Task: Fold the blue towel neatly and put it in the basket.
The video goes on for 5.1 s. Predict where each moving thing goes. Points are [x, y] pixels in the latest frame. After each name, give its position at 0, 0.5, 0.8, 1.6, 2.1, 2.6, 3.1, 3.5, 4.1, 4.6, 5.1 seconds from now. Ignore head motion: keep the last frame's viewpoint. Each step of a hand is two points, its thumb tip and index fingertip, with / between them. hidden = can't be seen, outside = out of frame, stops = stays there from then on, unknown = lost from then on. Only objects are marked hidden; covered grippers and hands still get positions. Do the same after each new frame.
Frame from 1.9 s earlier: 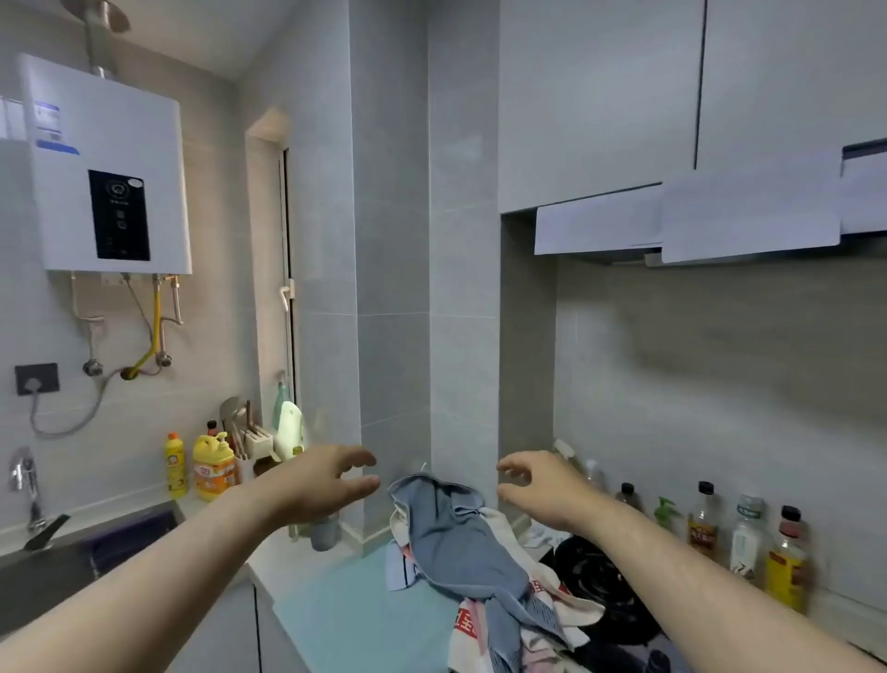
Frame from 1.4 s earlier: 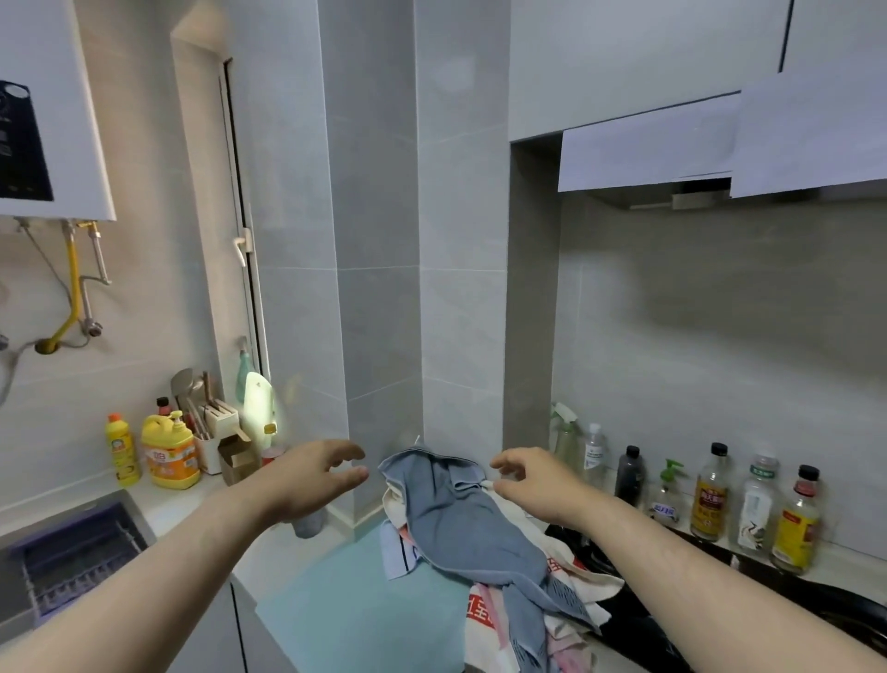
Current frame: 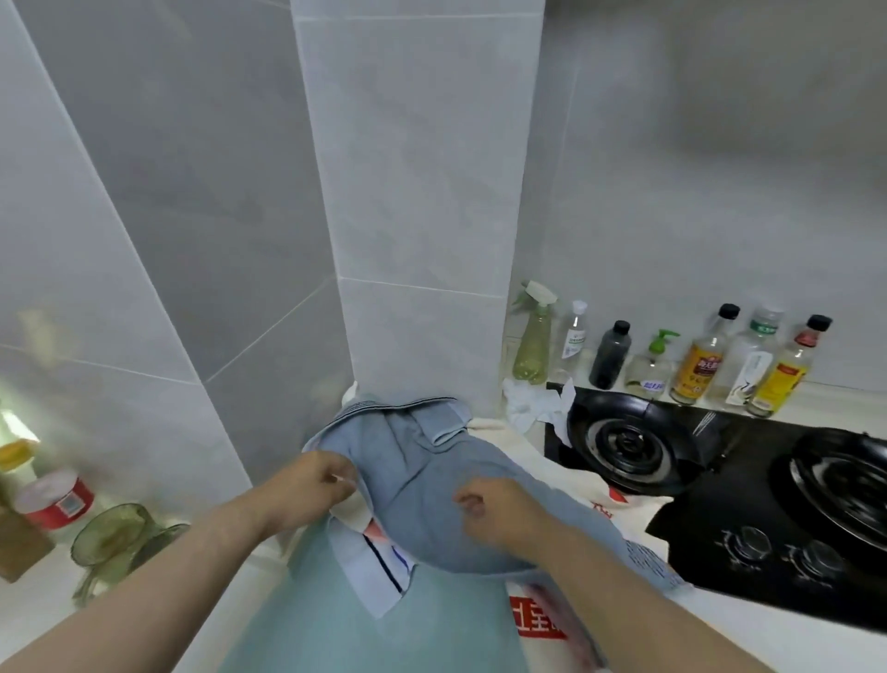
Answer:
blue towel: [464, 488] [485, 503] [487, 501] [466, 560] outside [446, 620] [453, 646] [402, 636] [393, 648] [393, 657] [397, 650]
left hand: [345, 489]/[354, 490] [376, 494]/[372, 478] [351, 498]/[347, 472] [298, 597]/[249, 533] outside/[278, 636] outside/[356, 667] [327, 666]/outside [274, 666]/[288, 661] [311, 670]/[319, 661] outside outside
right hand: [467, 519]/[453, 501] [421, 570]/[422, 564] [425, 569]/[418, 569] [400, 669]/outside outside outside outside [473, 668]/[469, 638] outside/[408, 671] [432, 669]/outside outside

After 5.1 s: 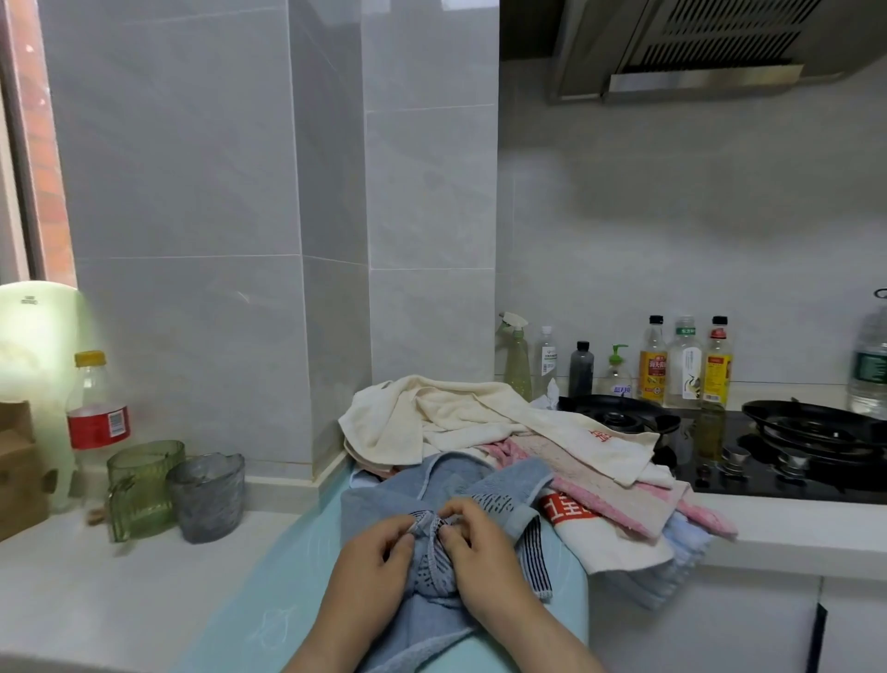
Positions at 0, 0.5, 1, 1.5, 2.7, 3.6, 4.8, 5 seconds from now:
blue towel: [437, 555] [440, 555] [489, 492] [494, 445] [393, 446] [402, 521] [395, 581] [387, 572]
left hand: [411, 535]/[436, 525] [428, 559]/[445, 537] [336, 533]/[356, 513] [253, 406]/[278, 395] [95, 276]/[97, 254] [269, 437]/[268, 420] [271, 551]/[283, 515] [270, 556]/[268, 522]
right hand: [439, 523]/[431, 517] [448, 526]/[437, 527] [539, 322]/[524, 322] [614, 237]/[597, 243] [665, 237]/[635, 239] [531, 411]/[530, 417] [522, 531]/[505, 500] [508, 532]/[492, 495]

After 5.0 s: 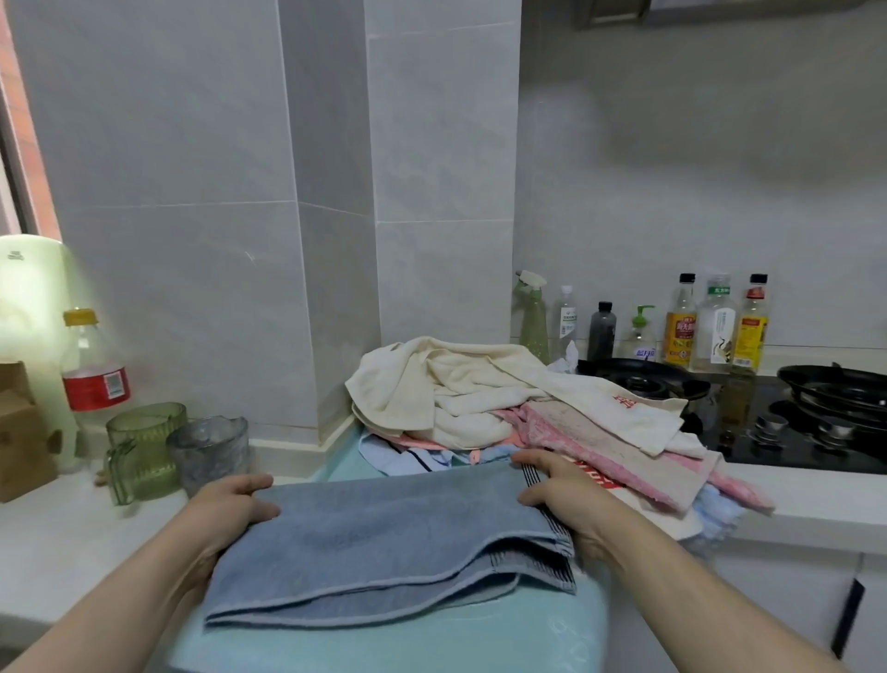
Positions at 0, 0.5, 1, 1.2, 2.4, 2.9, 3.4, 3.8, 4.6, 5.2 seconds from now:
blue towel: [395, 541] [400, 545] [397, 544] [386, 544] [344, 540] [375, 548] [387, 555] [423, 551] [445, 546] [430, 571]
left hand: [274, 523]/[273, 488] [257, 539]/[253, 545] [237, 561]/[237, 559] [229, 540]/[222, 538] [429, 507]/[452, 488] [531, 547]/[540, 525] [585, 596]/[556, 548] [330, 560]/[314, 515] [472, 574]/[435, 494] [421, 465]/[445, 484]
right hand: [523, 503]/[507, 464] [540, 504]/[534, 496] [551, 541]/[552, 536] [549, 516]/[549, 513] [480, 541]/[484, 530] [601, 584]/[573, 568] [566, 540]/[565, 567] [589, 570]/[576, 564] [589, 536]/[558, 474] [481, 501]/[471, 437]

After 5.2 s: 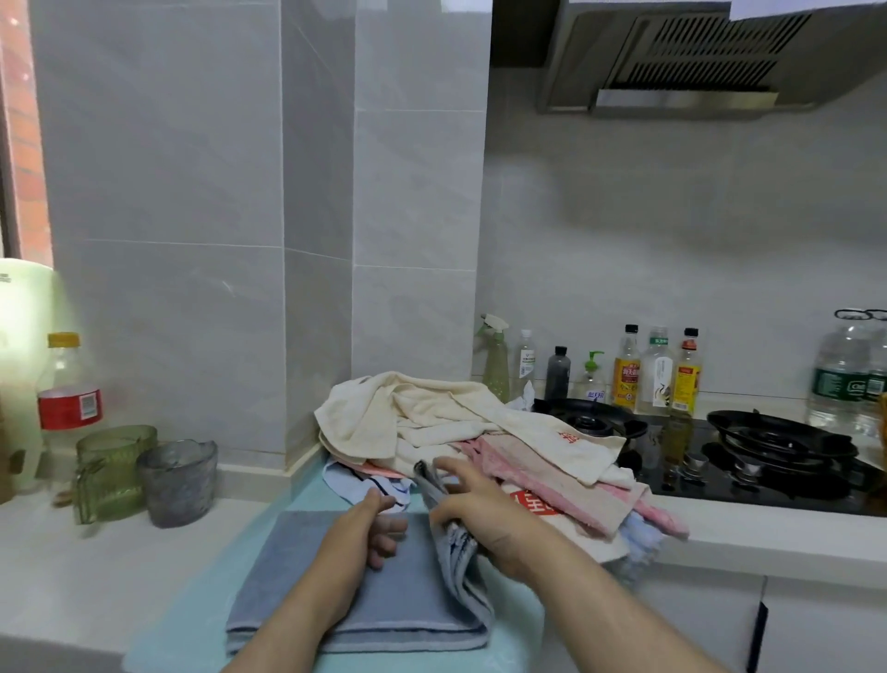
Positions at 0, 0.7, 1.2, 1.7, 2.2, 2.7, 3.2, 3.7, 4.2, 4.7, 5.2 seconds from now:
blue towel: [381, 583] [369, 558] [325, 571] [341, 573] [352, 540] [382, 554] [385, 549] [383, 577] [382, 581] [378, 541] [379, 542]
left hand: [380, 487]/[401, 505] [363, 500]/[377, 454] [282, 557]/[299, 499] [329, 546]/[326, 510] [326, 494]/[345, 456] [332, 534]/[331, 524] [322, 531]/[334, 517] [333, 562]/[332, 551] [339, 580]/[328, 556] [336, 538]/[338, 493] [328, 545]/[329, 497]
right hand: [430, 517]/[425, 462] [430, 508]/[417, 491] [367, 557]/[360, 530] [383, 534]/[397, 530] [386, 513]/[360, 472] [438, 527]/[430, 512] [433, 528]/[438, 515] [433, 554]/[429, 538] [423, 578]/[443, 552] [427, 529]/[422, 503] [429, 555]/[423, 497]

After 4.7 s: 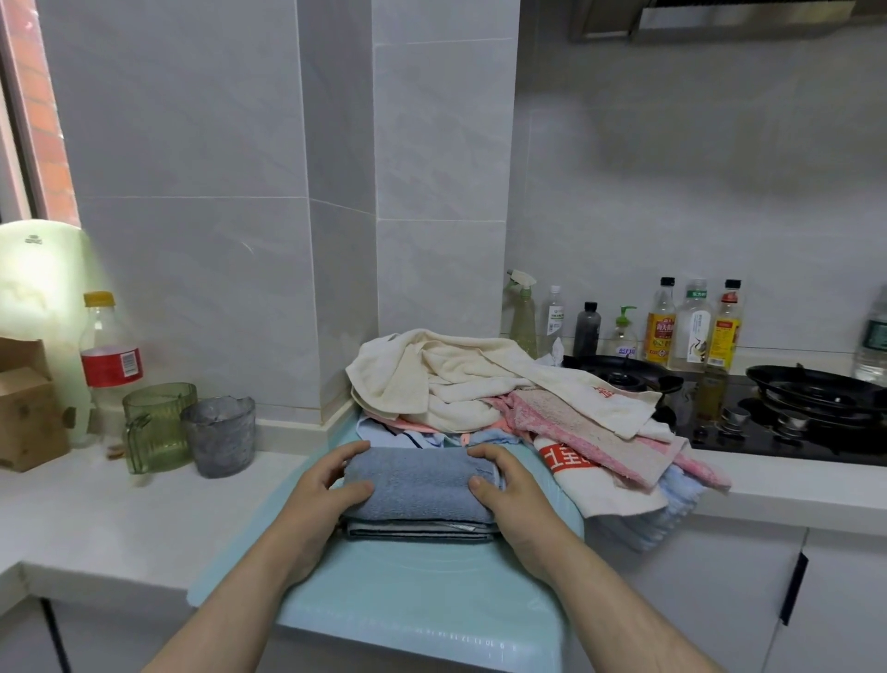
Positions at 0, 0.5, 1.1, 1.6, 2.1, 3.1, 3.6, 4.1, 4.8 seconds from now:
blue towel: [420, 491] [421, 492] [419, 493] [423, 487] [546, 345] outside outside outside outside
left hand: [379, 488]/[377, 446] [370, 494]/[369, 450] [372, 501]/[372, 454] [372, 478]/[379, 428] [491, 320]/[484, 287] outside outside outside outside
right hand: [467, 480]/[462, 455] [470, 505]/[462, 449] [475, 490]/[470, 445] [479, 484]/[472, 439] [623, 332]/[614, 289] outside outside outside outside

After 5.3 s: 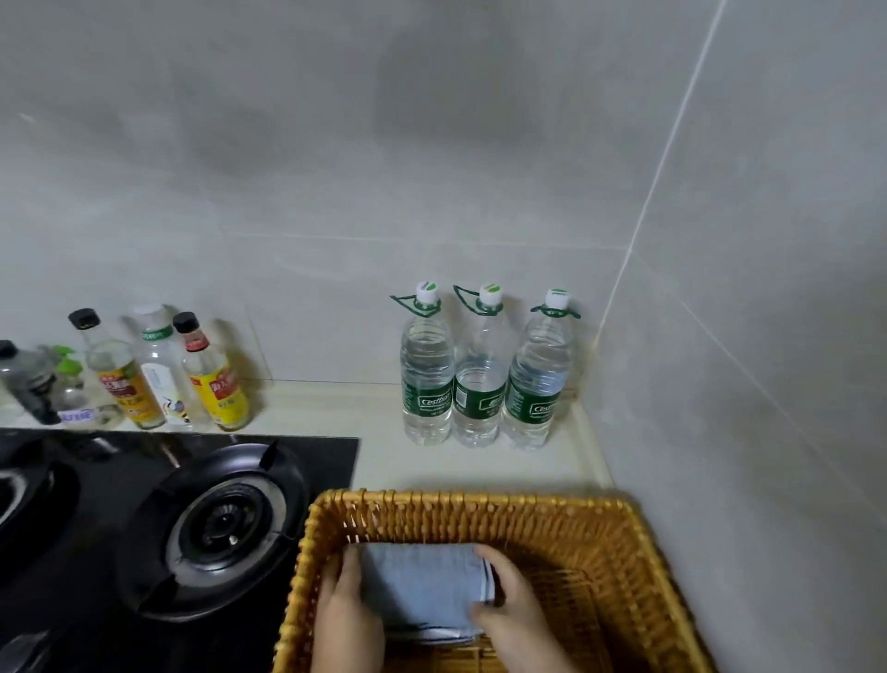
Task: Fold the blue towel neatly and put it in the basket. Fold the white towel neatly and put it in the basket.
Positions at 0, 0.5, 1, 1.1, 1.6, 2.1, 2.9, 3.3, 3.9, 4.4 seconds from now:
left hand: [368, 599]/[350, 547] [412, 620]/[375, 602] [409, 583]/[362, 529] [402, 571]/[365, 513] outside unknown
right hand: [470, 609]/[467, 549] [454, 605]/[457, 547] [460, 583]/[463, 528] [454, 566]/[454, 517] [255, 558]/[234, 526] outside unknown

